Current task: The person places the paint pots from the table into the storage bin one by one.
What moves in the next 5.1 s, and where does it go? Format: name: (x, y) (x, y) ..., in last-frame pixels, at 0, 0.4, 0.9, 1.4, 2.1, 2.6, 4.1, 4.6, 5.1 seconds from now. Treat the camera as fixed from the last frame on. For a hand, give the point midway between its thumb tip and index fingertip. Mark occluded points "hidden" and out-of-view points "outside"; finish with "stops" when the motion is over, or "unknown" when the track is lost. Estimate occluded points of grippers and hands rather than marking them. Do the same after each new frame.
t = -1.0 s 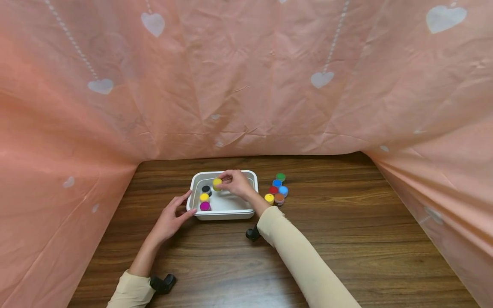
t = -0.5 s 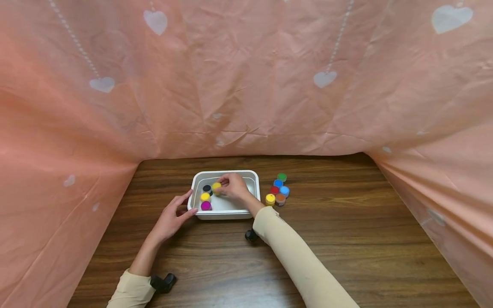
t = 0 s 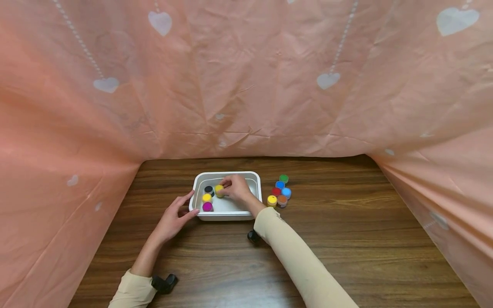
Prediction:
right hand: (223, 190) (224, 191) (225, 191) (225, 190) (250, 176) (281, 177) (291, 191) (293, 191) (296, 185)

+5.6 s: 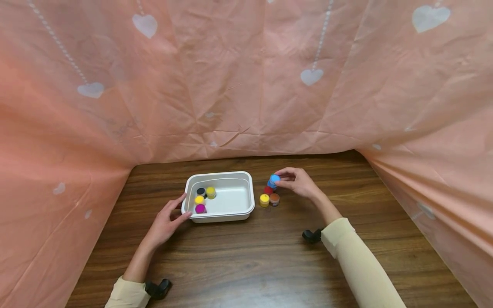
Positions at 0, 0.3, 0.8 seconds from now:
light blue paint pot: (274, 181) (265, 180) (243, 182)
right hand: (279, 178) (270, 178) (249, 180)

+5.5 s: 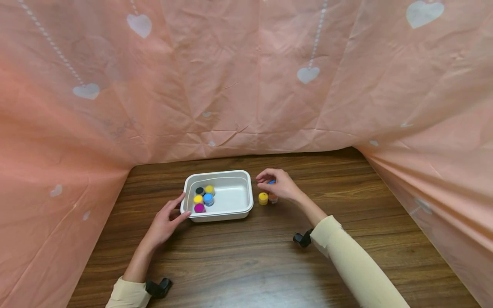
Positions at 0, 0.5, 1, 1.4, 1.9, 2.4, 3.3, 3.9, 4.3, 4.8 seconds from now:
brown paint pot: (273, 199) (273, 199) (273, 197) (273, 197) (273, 197) (276, 195) (270, 183) (242, 188) (226, 192) (213, 196)
right hand: (261, 182) (275, 188) (278, 195) (277, 196) (277, 195) (281, 192) (274, 182) (247, 187) (231, 191) (217, 195)

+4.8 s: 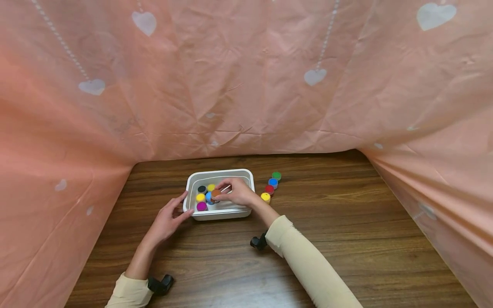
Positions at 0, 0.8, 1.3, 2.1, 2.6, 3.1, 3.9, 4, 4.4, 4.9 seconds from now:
brown paint pot: (216, 196) (213, 203) stops
right hand: (220, 195) (217, 202) (218, 205) (218, 206) (218, 203) (240, 176) (281, 167) (281, 170) (281, 173) (282, 174)

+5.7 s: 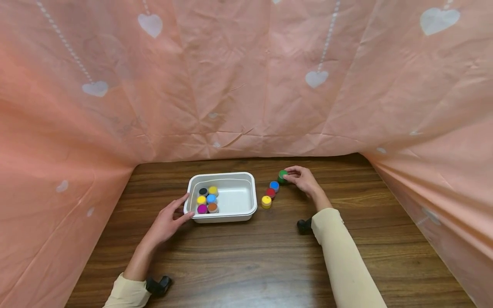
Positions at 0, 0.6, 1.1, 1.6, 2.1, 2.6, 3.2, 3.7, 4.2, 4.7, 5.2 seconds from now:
green paint pot: (283, 176) (276, 171) (264, 168) (252, 172) (237, 175) (224, 178) (221, 186) stops
right hand: (288, 174) (281, 168) (270, 166) (257, 169) (243, 173) (229, 176) (225, 184) (227, 186) stops

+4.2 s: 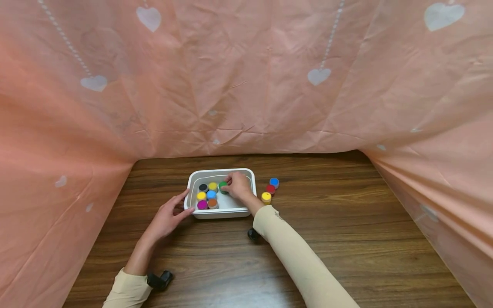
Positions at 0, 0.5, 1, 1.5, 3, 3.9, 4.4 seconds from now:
right hand: (227, 185) (227, 186) (227, 185) (229, 177) (280, 177) stops

